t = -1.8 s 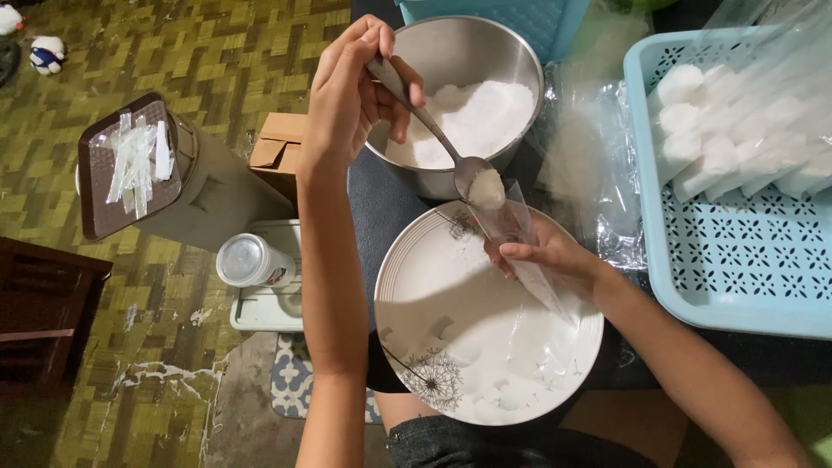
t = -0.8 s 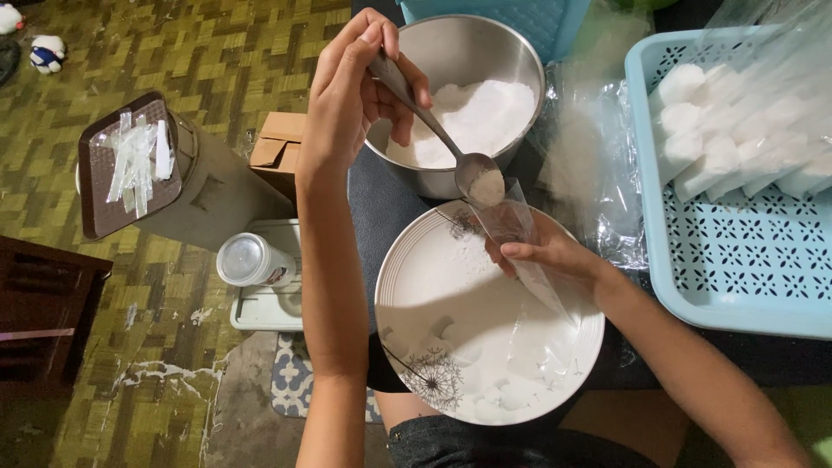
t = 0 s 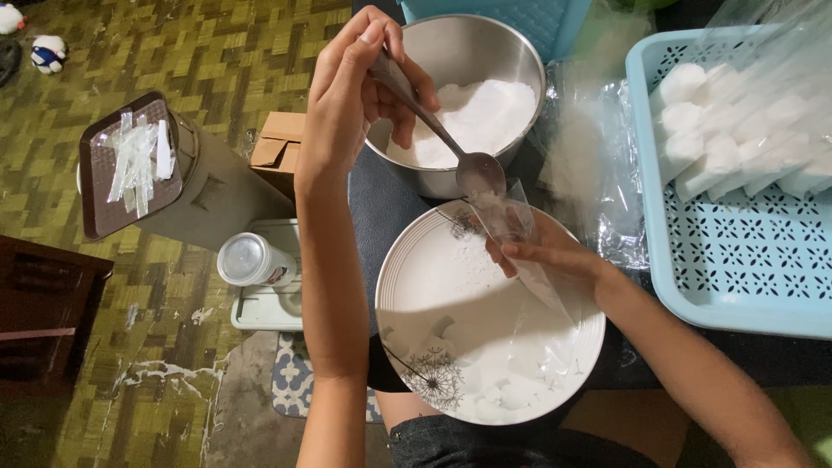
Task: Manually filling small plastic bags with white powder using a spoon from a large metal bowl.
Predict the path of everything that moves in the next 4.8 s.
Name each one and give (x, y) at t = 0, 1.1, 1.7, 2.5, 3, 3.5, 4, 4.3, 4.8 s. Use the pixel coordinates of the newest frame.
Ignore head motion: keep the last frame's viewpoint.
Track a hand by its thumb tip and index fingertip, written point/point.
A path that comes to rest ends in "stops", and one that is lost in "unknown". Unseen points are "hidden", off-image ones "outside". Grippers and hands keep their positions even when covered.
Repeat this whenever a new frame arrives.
metal spoon: (438, 129) (394, 57) (435, 91) (423, 68) (469, 84) (430, 65) (465, 76) (445, 83) (415, 90)
left hand: (381, 27)/(392, 62) (333, 17)/(356, 34) (411, 47)/(418, 75) (403, 40)/(418, 57) (451, 47)/(455, 78) (417, 52)/(431, 58) (421, 33)/(438, 53) (389, 25)/(406, 49) (334, 26)/(351, 41)

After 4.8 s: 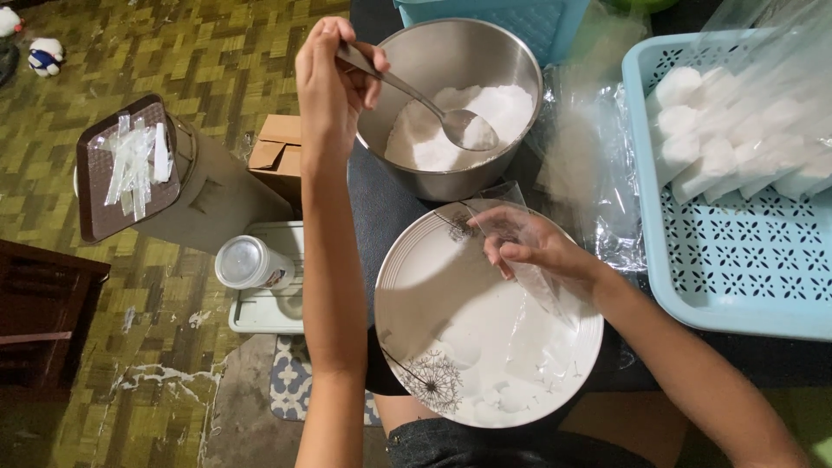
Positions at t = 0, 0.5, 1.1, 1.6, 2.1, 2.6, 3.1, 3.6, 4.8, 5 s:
metal spoon: (413, 94) (430, 124) (445, 141) (448, 139) (402, 69) (420, 83) (424, 91) (416, 91) (443, 142) (443, 143)
left hand: (332, 30)/(349, 45) (360, 27)/(372, 51) (387, 33)/(404, 71) (388, 38)/(412, 68) (305, 10)/(339, 30) (380, 30)/(400, 47) (358, 23)/(381, 44) (329, 24)/(354, 40) (378, 30)/(398, 66) (376, 31)/(401, 66)

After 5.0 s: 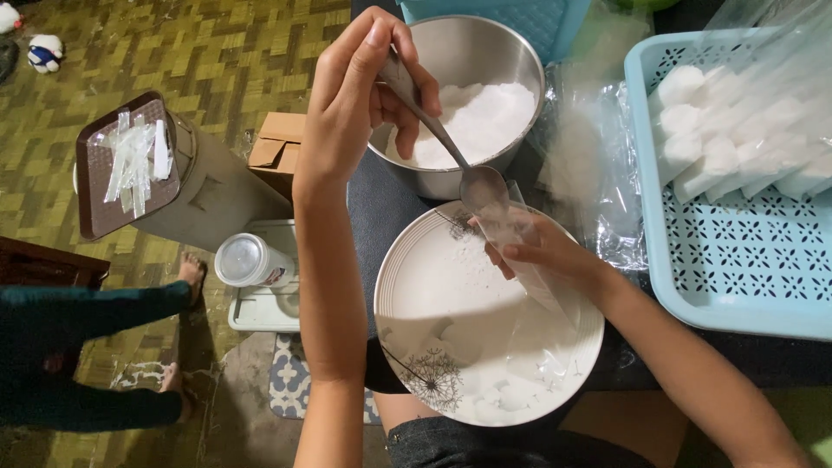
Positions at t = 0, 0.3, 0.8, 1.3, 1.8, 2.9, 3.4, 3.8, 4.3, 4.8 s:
metal spoon: (447, 142) (447, 142) (445, 129) (383, 76) (396, 112) (408, 92) (424, 119) (445, 135) (449, 135) (453, 137)
left hand: (381, 28)/(405, 64) (380, 27)/(405, 64) (374, 20)/(402, 55) (347, 15)/(378, 35) (385, 33)/(404, 68) (314, 20)/(350, 34) (338, 16)/(371, 42) (376, 19)/(412, 52) (385, 21)/(420, 58) (385, 21)/(421, 60)

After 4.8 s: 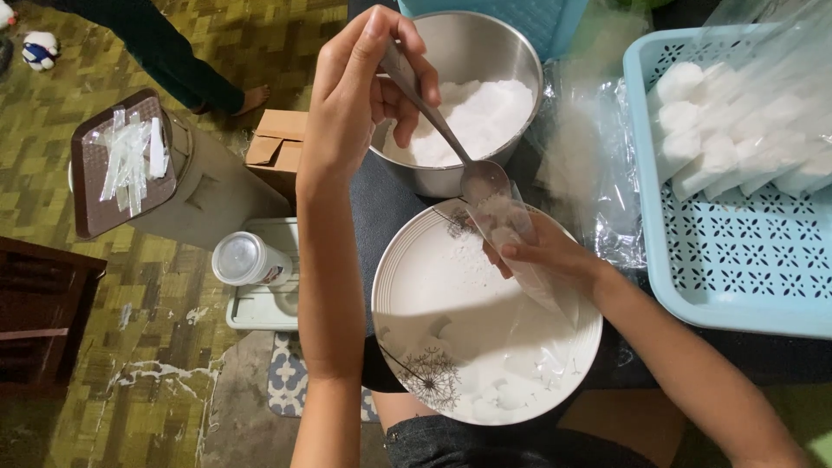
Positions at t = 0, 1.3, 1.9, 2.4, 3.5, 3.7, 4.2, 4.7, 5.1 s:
metal spoon: (449, 135) (421, 82) (412, 100) (407, 90) (455, 137) (458, 138) (465, 145) (445, 118) (383, 49)
left hand: (379, 17)/(416, 57) (378, 31)/(403, 51) (340, 8)/(375, 34) (314, 19)/(345, 31) (399, 16)/(428, 55) (404, 16)/(431, 55) (417, 26)/(439, 65) (350, 3)/(391, 28) (336, 10)/(365, 24)
right hand: (501, 250)/(469, 221) (495, 255)/(470, 226) (497, 255)/(471, 225) (497, 256)/(470, 227) (501, 250)/(480, 241) (505, 250)/(490, 252) (501, 247)/(469, 224) (505, 256)/(472, 219) (498, 252)/(469, 227)

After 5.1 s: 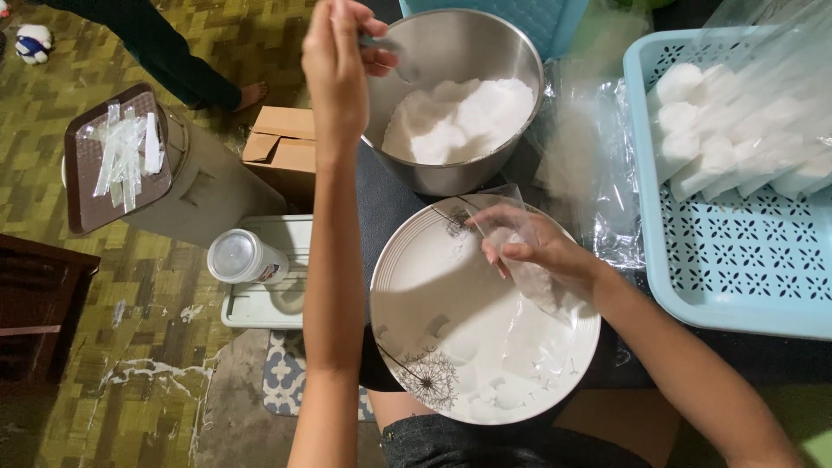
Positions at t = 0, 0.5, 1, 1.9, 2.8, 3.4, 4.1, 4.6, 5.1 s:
metal spoon: (386, 47) (402, 76) (464, 78) (408, 85) (434, 133) (481, 166) (481, 172) (448, 139) (373, 76)
left hand: (339, 6)/(368, 21) (382, 50)/(381, 85) (435, 48)/(455, 62) (325, 19)/(359, 49) (372, 24)/(389, 74) (463, 76)/(462, 129) (469, 95)/(469, 143) (370, 16)/(398, 63) (313, 8)/(342, 43)
right hand: (499, 253)/(469, 227) (499, 253)/(469, 230) (501, 254)/(472, 224) (500, 256)/(469, 232) (506, 248)/(472, 213) (516, 235)/(474, 217) (518, 236)/(472, 228) (517, 239)/(475, 216) (515, 242)/(468, 233)

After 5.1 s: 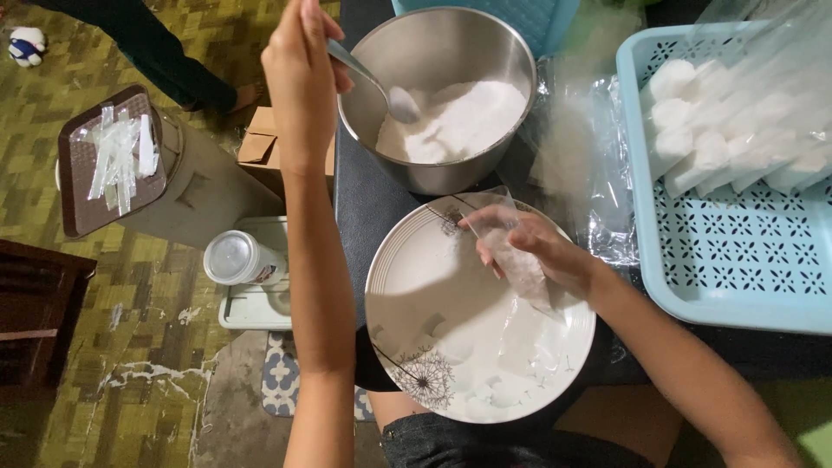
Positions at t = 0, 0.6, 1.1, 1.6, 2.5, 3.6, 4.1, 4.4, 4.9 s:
metal spoon: (368, 74) (403, 90) (398, 86) (409, 115) (447, 150) (436, 106) (388, 93) (387, 97) (382, 87)
small clear plastic bag: (515, 254) (517, 256) (517, 255) (516, 253) (516, 254) (519, 250) (518, 266) (520, 279) (513, 268)
left hand: (306, 6)/(336, 42) (336, 16)/(361, 54) (308, 19)/(338, 48) (316, 17)/(341, 54) (394, 41)/(406, 90) (326, 16)/(370, 46) (335, 29)/(357, 51) (335, 33)/(356, 50) (307, 31)/(330, 37)
right hand: (511, 239)/(465, 231) (511, 241)/(465, 233) (509, 241)/(466, 231) (510, 242)/(469, 229) (508, 239)/(471, 221) (546, 233)/(479, 238) (529, 281)/(476, 259) (539, 316)/(477, 288) (523, 310)/(470, 276)

